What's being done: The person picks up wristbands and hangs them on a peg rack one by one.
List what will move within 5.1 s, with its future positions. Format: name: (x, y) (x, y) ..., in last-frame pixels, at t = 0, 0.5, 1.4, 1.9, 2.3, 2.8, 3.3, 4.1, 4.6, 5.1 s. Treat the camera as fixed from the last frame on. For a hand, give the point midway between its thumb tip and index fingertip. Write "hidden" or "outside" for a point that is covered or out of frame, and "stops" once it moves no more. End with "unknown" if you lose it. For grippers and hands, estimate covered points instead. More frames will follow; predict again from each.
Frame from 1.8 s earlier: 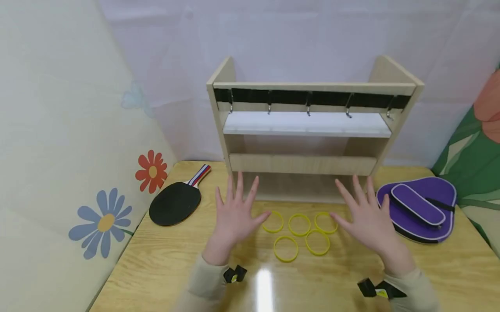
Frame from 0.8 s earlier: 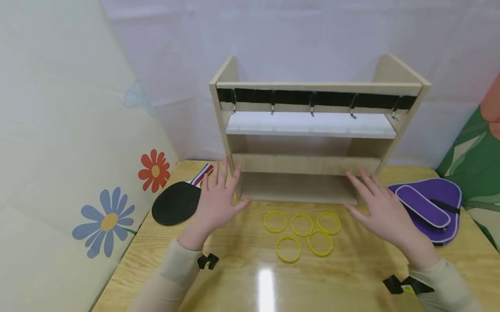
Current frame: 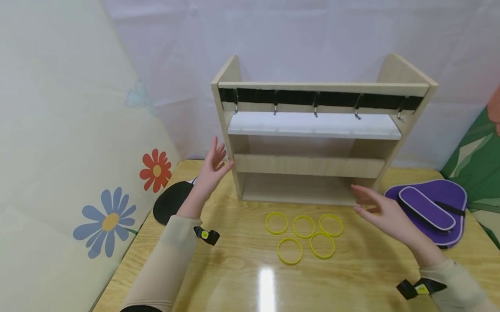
yellow wristband: (331, 225) (331, 225) (331, 225) (331, 225) (331, 225) (332, 225) (334, 225) (328, 214) (316, 205) (300, 188)
left hand: (209, 148) (219, 144) (222, 146) stops
right hand: (334, 196) (331, 201) (324, 214) (322, 216) (321, 218) (322, 218) (325, 215) (322, 210) (311, 200) (296, 184)

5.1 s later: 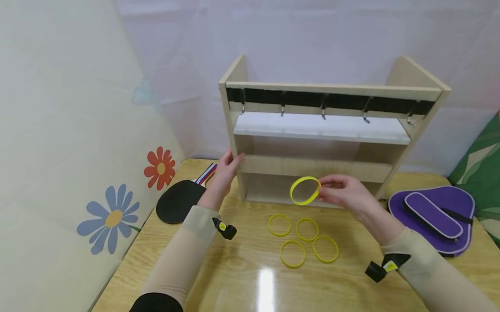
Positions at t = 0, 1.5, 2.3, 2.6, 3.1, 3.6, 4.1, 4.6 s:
yellow wristband: (305, 191) (249, 126) stops
right hand: (301, 187) (247, 133) (242, 134) (242, 135) (241, 137) (248, 146) (272, 165) (286, 183)

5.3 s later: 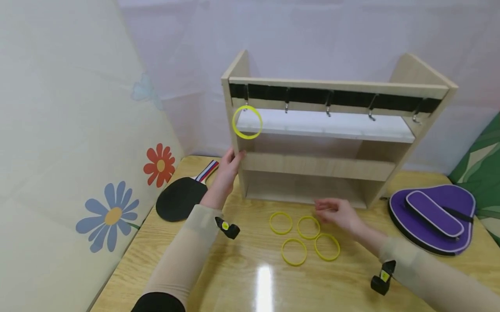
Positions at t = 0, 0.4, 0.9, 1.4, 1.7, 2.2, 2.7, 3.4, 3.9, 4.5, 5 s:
yellow wristband: (327, 247) (327, 247) (327, 247) (327, 247) (328, 247) (329, 248) (325, 237) (321, 221) (317, 205) (310, 178) (305, 156)
right hand: (300, 206) (307, 216) (311, 228) (312, 236) (312, 236) (314, 233) (313, 227) (312, 213) (312, 200) (306, 176) (301, 156)

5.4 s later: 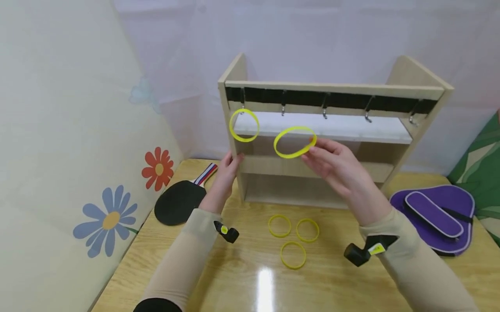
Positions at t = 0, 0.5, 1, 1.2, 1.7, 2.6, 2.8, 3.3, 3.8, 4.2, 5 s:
yellow wristband: (295, 142) (288, 124) (286, 123) (285, 126) stops
right hand: (291, 145) (282, 132) (280, 133) (280, 135) (278, 138) (278, 149) (280, 156) (284, 179) (294, 195) (300, 206) (304, 215)

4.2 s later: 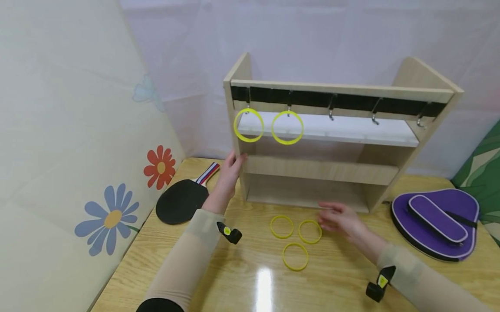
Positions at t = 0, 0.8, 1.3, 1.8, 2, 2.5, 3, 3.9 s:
yellow wristband: (310, 231) (310, 231) (310, 231) (310, 231) (310, 231) (311, 232) (316, 227) (322, 217)
right hand: (303, 208) (306, 217) (304, 220) (301, 223) (301, 224) (301, 224) (306, 219) (315, 211)

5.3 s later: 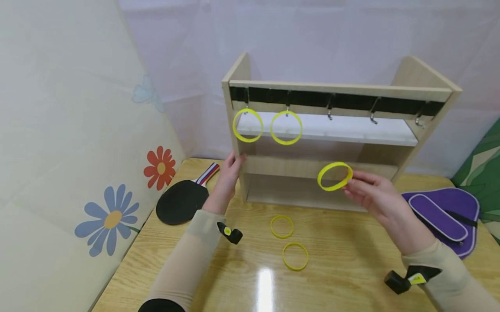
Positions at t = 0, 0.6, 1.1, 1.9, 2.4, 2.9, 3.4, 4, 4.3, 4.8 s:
yellow wristband: (335, 176) (336, 148) (335, 129) (331, 129) (329, 131) stops
right hand: (330, 177) (330, 154) (329, 140) (322, 139) (318, 140) (319, 138) (316, 141) (310, 157) (303, 172) (296, 196)

